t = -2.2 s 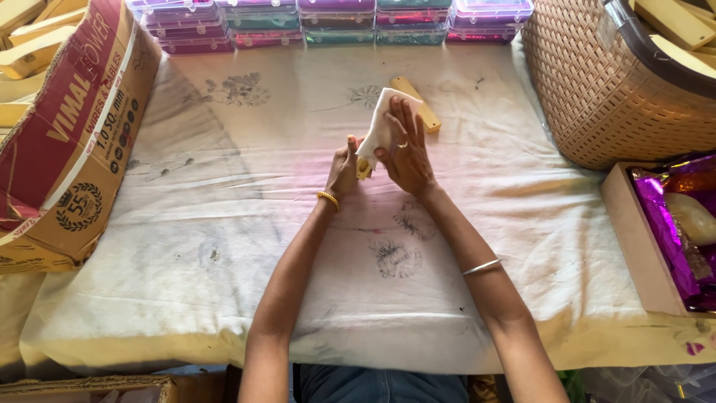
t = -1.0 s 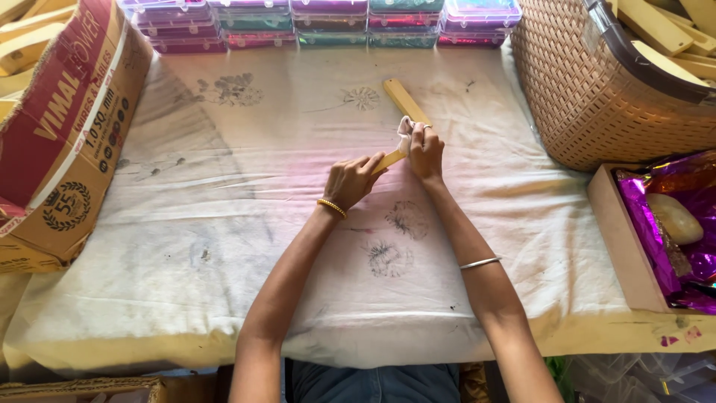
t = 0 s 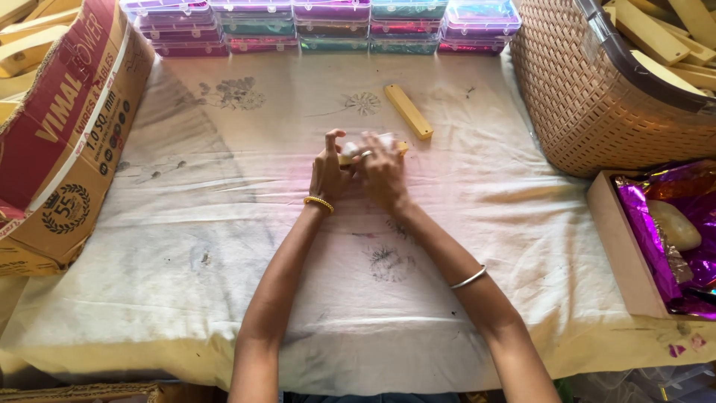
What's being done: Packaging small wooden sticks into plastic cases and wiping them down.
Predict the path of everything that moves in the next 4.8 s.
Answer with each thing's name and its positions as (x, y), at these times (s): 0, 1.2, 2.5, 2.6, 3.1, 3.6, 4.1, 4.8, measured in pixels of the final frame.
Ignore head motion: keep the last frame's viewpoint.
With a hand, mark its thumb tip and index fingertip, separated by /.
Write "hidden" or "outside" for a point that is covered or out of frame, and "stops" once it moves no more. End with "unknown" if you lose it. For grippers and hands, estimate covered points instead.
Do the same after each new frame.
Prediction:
slotted wooden stick: (374, 154) (388, 141) (391, 143) (388, 145) (388, 145) (381, 153) (383, 155) (388, 149)
white wiping cloth: (371, 146) (401, 133) (377, 141) (396, 139) (364, 142) (395, 136) (396, 137) (364, 147)
left hand: (363, 154)/(341, 135) (362, 150)/(360, 138) (361, 156)/(355, 142) (362, 156)/(354, 143) (350, 148)/(342, 149) (355, 159)/(355, 146) (366, 159)/(370, 139) (359, 151)/(341, 126)
right hand: (359, 153)/(360, 150) (394, 140)/(398, 129) (379, 145)/(367, 140) (394, 142)/(385, 136) (361, 149)/(358, 146) (393, 144)/(393, 142) (396, 145)/(391, 141) (375, 157)/(367, 138)

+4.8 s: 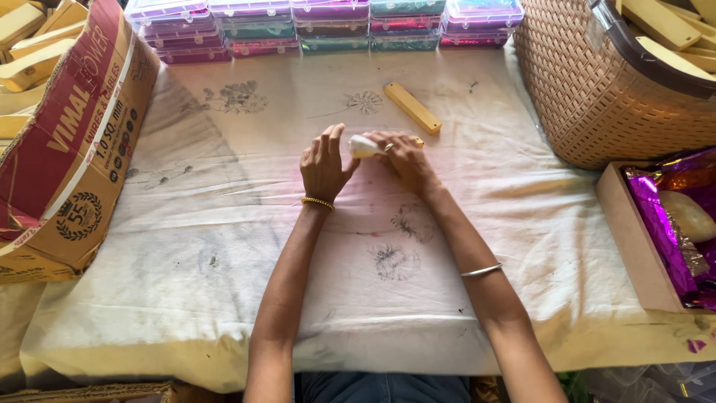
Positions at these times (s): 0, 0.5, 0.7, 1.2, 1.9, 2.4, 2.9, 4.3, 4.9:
white wiping cloth: (365, 146) (361, 148) (352, 151) (387, 136) (380, 138) (401, 135) (362, 144) (398, 131) (400, 130)
left hand: (359, 150)/(340, 126) (346, 141)/(356, 133) (328, 138)/(344, 129) (356, 144)/(348, 127) (362, 162)/(356, 125) (361, 154)/(365, 137) (343, 143)/(333, 127) (360, 160)/(346, 132) (359, 156)/(344, 131)
right hand: (375, 156)/(367, 137) (360, 163)/(361, 133) (353, 159)/(342, 137) (381, 140)/(380, 125) (374, 155)/(380, 139) (408, 136)/(407, 129) (368, 152)/(367, 145) (391, 141)/(408, 134) (408, 137)/(414, 126)

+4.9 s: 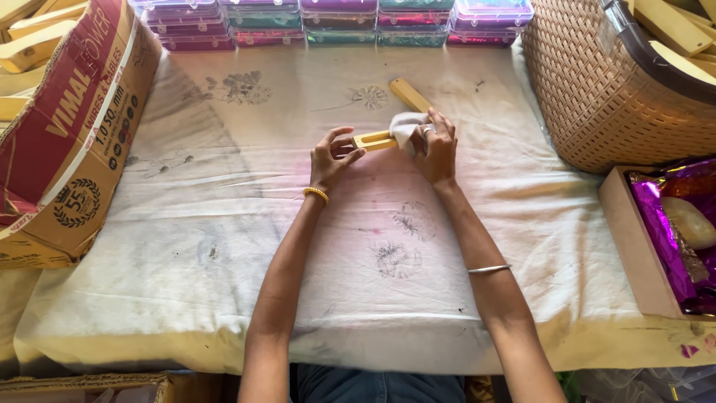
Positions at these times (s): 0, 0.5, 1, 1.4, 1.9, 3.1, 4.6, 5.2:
slotted wooden stick: (388, 138) (391, 136) (389, 136) (393, 136) (398, 137) (392, 139) (395, 141) (361, 136)
white wiping cloth: (406, 128) (377, 135) (399, 127) (409, 132) (400, 130) (381, 142) (417, 130) (404, 123)
left hand: (364, 152)/(350, 127) (361, 148)/(356, 133) (363, 147)/(354, 131) (363, 147)/(357, 123) (368, 150)/(357, 118) (368, 145)/(366, 135) (367, 139)/(370, 130) (369, 138)/(375, 133)
right hand: (414, 135)/(421, 123) (375, 141)/(368, 132) (399, 135)/(399, 132) (407, 132)/(413, 126) (395, 139)/(389, 133) (380, 146)/(376, 129) (427, 127)/(418, 123) (411, 125)/(402, 118)

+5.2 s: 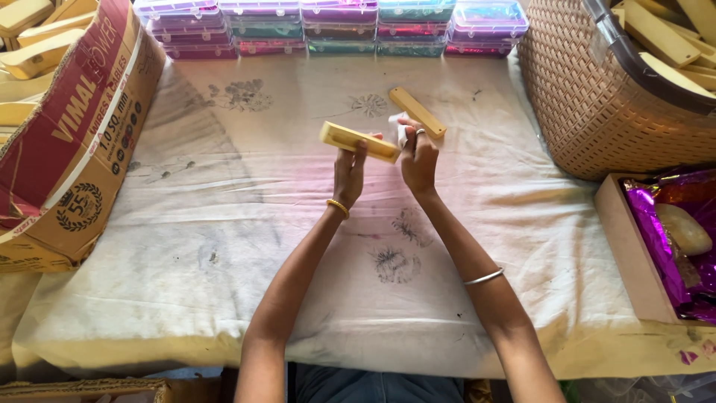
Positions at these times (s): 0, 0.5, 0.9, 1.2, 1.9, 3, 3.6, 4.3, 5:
slotted wooden stick: (360, 142) (384, 151) (396, 153) (393, 155) (390, 155) (375, 158) (380, 145) (384, 144) (387, 144)
white wiping cloth: (403, 129) (395, 120) (408, 130) (402, 139) (402, 134) (382, 144) (399, 133) (404, 137) (394, 146)
left hand: (369, 144)/(374, 139) (383, 161)/(374, 140) (381, 159)/(385, 144) (381, 161)/(384, 146) (390, 164)/(388, 157) (382, 159)/(375, 148) (363, 151)/(364, 141) (367, 152)/(364, 138) (373, 155)/(372, 147)
right hand: (409, 131)/(400, 124) (377, 150)/(383, 117) (420, 120)/(413, 117) (416, 123)/(402, 137) (413, 123)/(406, 127) (386, 142)/(385, 145) (400, 141)/(402, 125) (405, 135)/(405, 131) (391, 144)/(381, 130)

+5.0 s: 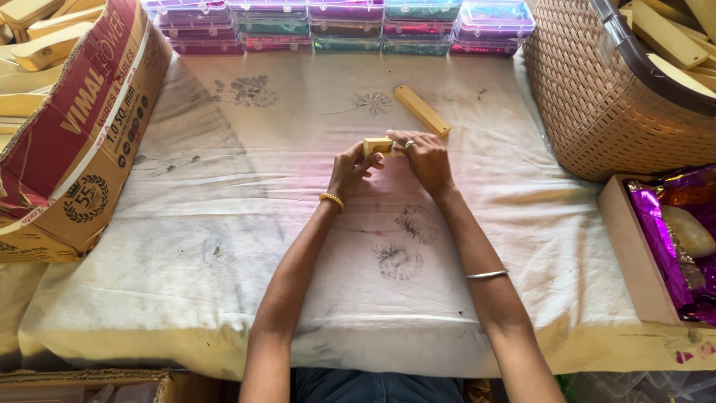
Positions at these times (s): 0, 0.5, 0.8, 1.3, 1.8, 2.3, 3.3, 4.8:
white wiping cloth: (402, 147) (385, 139) (373, 137) (403, 143) (401, 137) (362, 131) (372, 135) (389, 142)
left hand: (380, 155)/(378, 148) (377, 152)/(376, 145) (374, 156)/(371, 144) (370, 145)/(373, 146) (365, 141)/(368, 149) (369, 146)/(371, 145) (373, 147)/(371, 149) (357, 137)/(365, 145)
right hand: (398, 144)/(388, 130) (377, 154)/(381, 126) (375, 153)/(365, 133) (408, 142)/(402, 127) (399, 142)/(399, 129) (377, 150)/(375, 135) (393, 144)/(385, 135) (383, 157)/(389, 142)

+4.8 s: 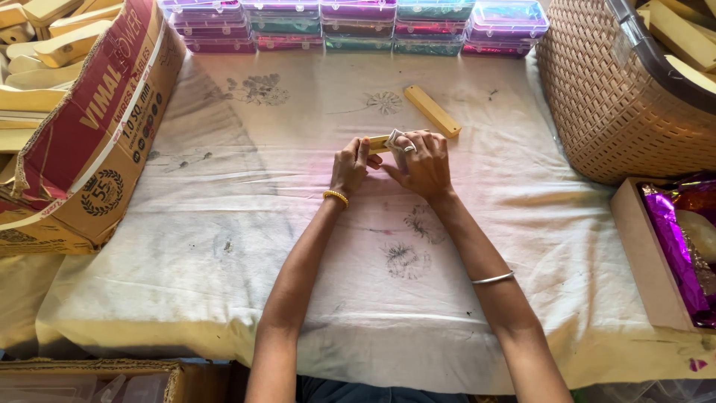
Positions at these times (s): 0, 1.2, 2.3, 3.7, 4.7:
white wiping cloth: (398, 141) (391, 149) (389, 152) (438, 129) (413, 131)
right hand: (391, 156)/(398, 142) (399, 145)/(400, 148) (396, 149)/(395, 149) (436, 132)/(444, 126) (420, 130)/(418, 126)

